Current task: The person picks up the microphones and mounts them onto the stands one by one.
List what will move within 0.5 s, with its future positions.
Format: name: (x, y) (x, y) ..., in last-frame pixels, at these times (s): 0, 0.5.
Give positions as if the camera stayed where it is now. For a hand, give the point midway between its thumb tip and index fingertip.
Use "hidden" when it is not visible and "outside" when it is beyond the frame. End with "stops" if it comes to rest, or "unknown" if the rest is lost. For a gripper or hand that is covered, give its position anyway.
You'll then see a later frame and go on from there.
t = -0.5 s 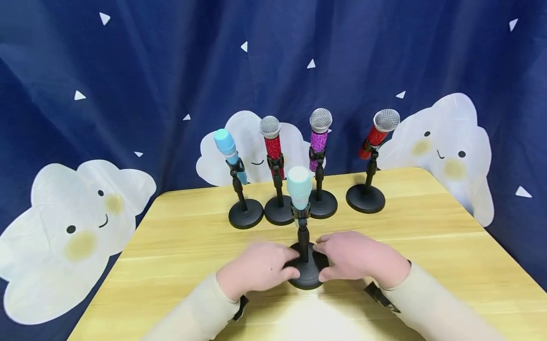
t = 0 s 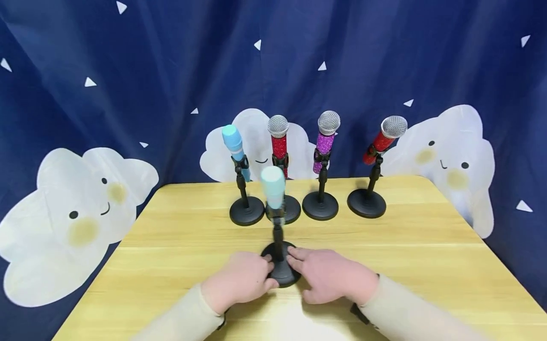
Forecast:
black stand with mint microphone: (278, 224) (203, 208)
left hand: (272, 281) (211, 258)
right hand: (294, 275) (222, 254)

